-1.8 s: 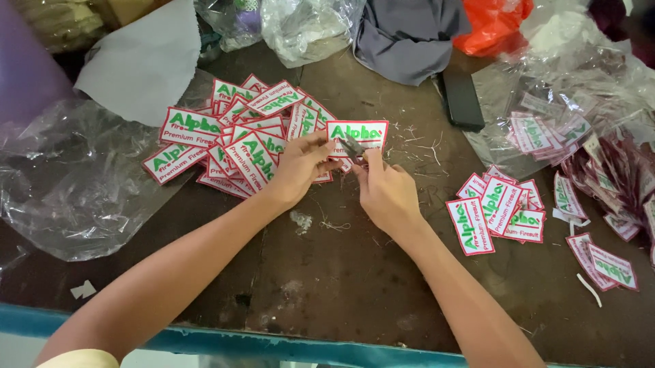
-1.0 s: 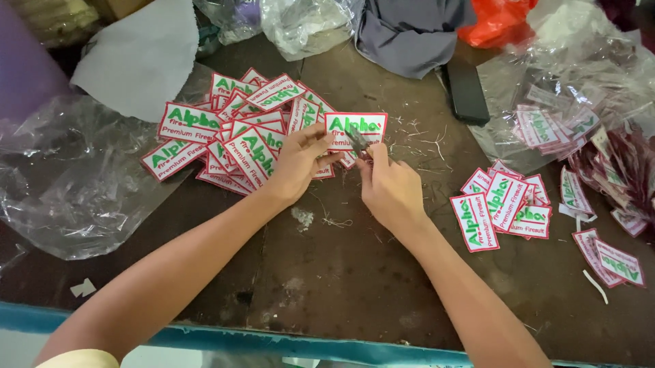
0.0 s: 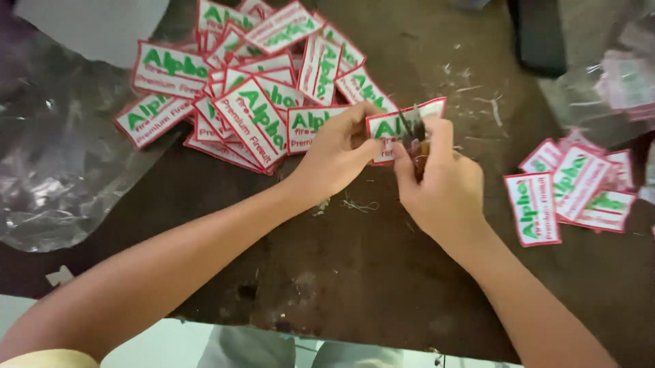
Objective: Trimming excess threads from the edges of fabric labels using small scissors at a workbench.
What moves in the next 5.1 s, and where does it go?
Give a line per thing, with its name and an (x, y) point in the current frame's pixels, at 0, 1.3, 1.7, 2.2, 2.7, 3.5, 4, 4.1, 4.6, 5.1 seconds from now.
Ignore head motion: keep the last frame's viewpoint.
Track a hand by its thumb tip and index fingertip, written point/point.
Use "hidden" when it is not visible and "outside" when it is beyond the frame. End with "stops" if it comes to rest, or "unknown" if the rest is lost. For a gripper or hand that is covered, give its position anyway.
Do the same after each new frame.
small metal thread snips: (414, 133) (402, 142) (412, 129) (403, 138) (407, 135) (406, 137) (408, 133) (408, 132) (404, 135) (402, 138)
red-bordered white Alpha label: (405, 130) (399, 113) (403, 108) (404, 103) (404, 104) (399, 102) (403, 99) (406, 99) (403, 102) (406, 104)
left hand: (381, 144)/(390, 123) (382, 129)/(383, 127) (377, 126)/(384, 110) (375, 122)/(384, 102) (383, 125)/(386, 103) (381, 126)/(379, 96) (374, 125)/(383, 111) (375, 122)/(384, 111) (380, 120)/(388, 111) (382, 126)/(393, 121)
right hand: (392, 148)/(421, 134) (398, 156)/(410, 149) (407, 145)/(415, 140) (394, 152)/(411, 141) (399, 149)/(417, 136) (394, 148)/(411, 137) (398, 145)/(418, 134) (399, 145)/(420, 135) (402, 145)/(418, 140) (395, 151)/(414, 146)

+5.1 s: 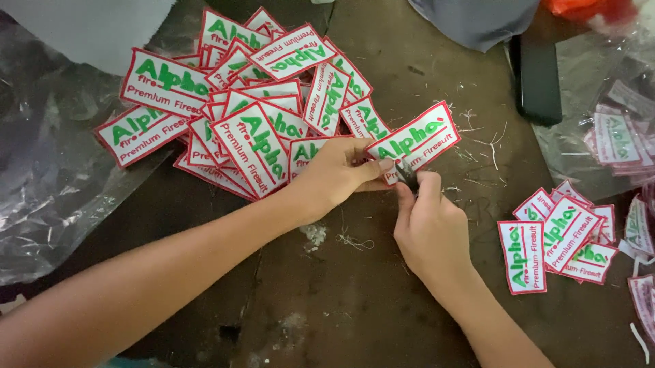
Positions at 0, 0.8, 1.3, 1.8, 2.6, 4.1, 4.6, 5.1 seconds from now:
small metal thread snips: (406, 175) (407, 174) (423, 170) (416, 169) (457, 174) (434, 167) (413, 167) (415, 164)
red-bordered white Alpha label: (413, 142) (406, 145) (398, 136) (400, 142) (406, 146) (366, 124) (375, 126) (377, 125)
left hand: (388, 161)/(398, 156) (390, 163)/(397, 157) (381, 155)/(386, 138) (388, 165)/(384, 145) (391, 167)/(380, 139) (381, 158)/(377, 145) (390, 161)/(386, 152) (389, 162)/(383, 153)
right hand: (399, 187)/(417, 184) (405, 185)/(414, 186) (414, 179)/(434, 174) (414, 180)/(424, 174) (439, 167)/(452, 164) (412, 175)/(441, 155) (407, 175)/(426, 163) (415, 171)/(428, 168)

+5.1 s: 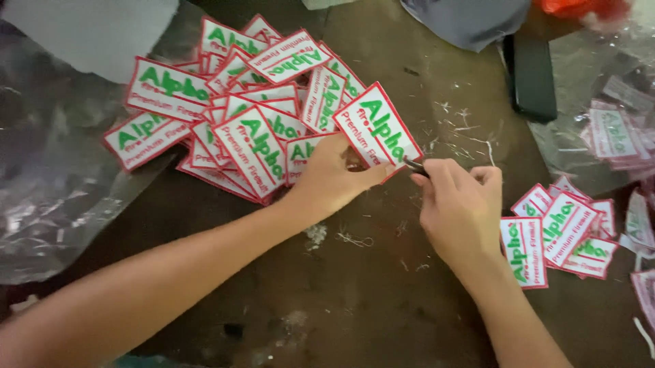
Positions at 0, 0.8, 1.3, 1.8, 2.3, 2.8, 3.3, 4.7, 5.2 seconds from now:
small metal thread snips: (417, 168) (421, 168) (413, 165) (414, 164) (405, 160) (459, 151) (498, 138) (486, 137) (442, 133)
red-bordered white Alpha label: (378, 131) (383, 131) (381, 131) (378, 127) (374, 125) (371, 116) (250, 62) stops
left hand: (391, 166)/(385, 158) (390, 164)/(385, 164) (396, 164)/(387, 160) (390, 163)/(384, 149) (389, 161)/(385, 140) (381, 145)/(386, 146) (324, 78)/(340, 90) (342, 144)/(348, 135) (414, 203)/(434, 186)
right hand: (416, 174)/(429, 172) (413, 177)/(438, 165) (411, 177)/(427, 171) (409, 173)/(427, 165) (404, 173)/(417, 172) (442, 150)/(458, 144) (487, 135)/(494, 138) (479, 139)/(483, 139) (438, 147)/(449, 132)

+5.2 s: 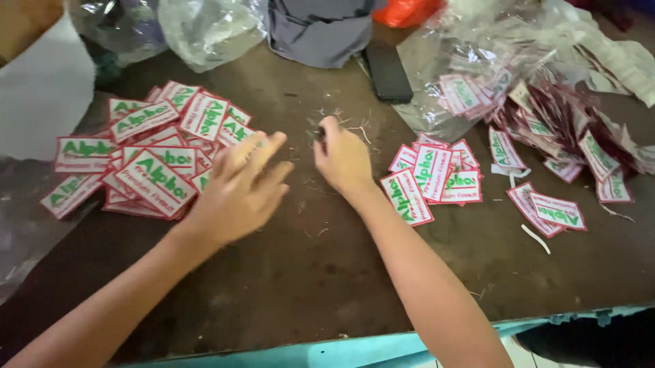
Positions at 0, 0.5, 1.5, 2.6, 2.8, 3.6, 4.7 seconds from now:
small metal thread snips: (318, 133) (305, 151) (330, 141) (331, 137) (323, 133) (300, 139) (390, 131)
red-bordered white Alpha label: (407, 198) (412, 199) (288, 176) (270, 164) (272, 165) (282, 183) (284, 193)
left hand: (289, 184)/(294, 166) (397, 200)/(384, 173) (286, 161)/(285, 160) (265, 144)/(271, 142) (266, 143)/(273, 142) (281, 160)/(285, 148) (290, 170)/(287, 132)
right hand: (320, 143)/(324, 131) (304, 158)/(306, 146) (312, 137)/(306, 136) (327, 160)/(326, 125) (340, 161)/(324, 122) (308, 168)/(298, 137) (380, 134)/(380, 128)

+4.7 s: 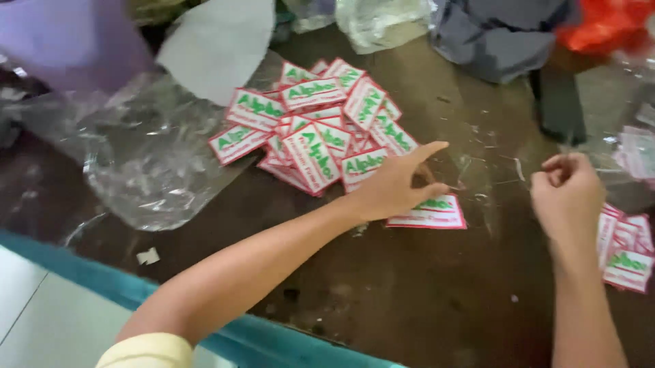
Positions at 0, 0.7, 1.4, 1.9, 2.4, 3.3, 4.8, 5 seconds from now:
small metal thread snips: (558, 176) (525, 170) (450, 162) (439, 169) (443, 165) (442, 163) (453, 158) (456, 160)
red-bordered white Alpha label: (427, 209) (454, 183) (437, 139) (440, 138) (449, 148) (445, 155) (450, 156) (449, 151)
left hand: (444, 188)/(448, 145) (440, 183)/(431, 179) (405, 146)/(412, 142) (409, 142)/(417, 139) (417, 144)/(421, 144) (414, 141)/(423, 140) (421, 155)/(431, 140) (420, 150)/(427, 135)
right hand: (542, 175)/(544, 168) (496, 158)/(493, 171) (439, 181)/(461, 171) (435, 185)/(454, 172) (444, 180)/(461, 166) (445, 175)/(457, 166) (452, 173)/(466, 164) (454, 174)/(466, 164)

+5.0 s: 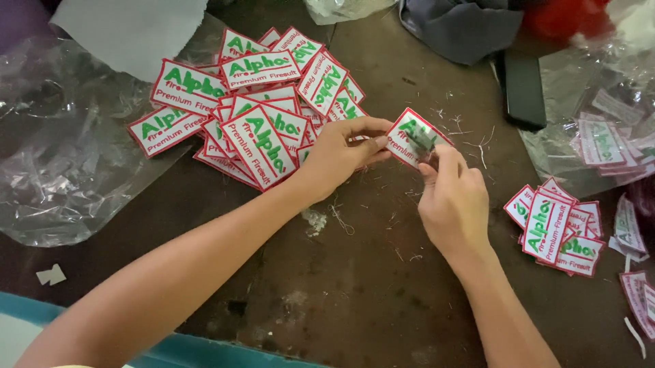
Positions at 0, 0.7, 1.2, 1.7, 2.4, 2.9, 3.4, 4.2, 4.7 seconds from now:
small metal thread snips: (425, 149) (419, 148) (461, 153) (433, 147) (422, 150) (422, 149) (431, 145) (425, 147) (451, 176)
red-bordered white Alpha label: (418, 140) (418, 136) (415, 130) (388, 126) (388, 131) (390, 136) (391, 135) (393, 139) (403, 174)
left hand: (387, 139)/(395, 122) (383, 138)/(392, 120) (384, 144)/(394, 120) (384, 142)/(384, 135) (380, 142)/(378, 147) (377, 149)/(377, 153) (379, 147)/(381, 149) (383, 150)/(386, 146) (392, 177)/(402, 173)
right hand: (422, 165)/(435, 153) (420, 164)/(429, 156) (435, 156)/(437, 157) (425, 156)/(442, 144) (422, 159)/(437, 141) (427, 159)/(438, 142) (429, 157)/(446, 144) (428, 154)/(439, 153) (421, 159)/(424, 164)

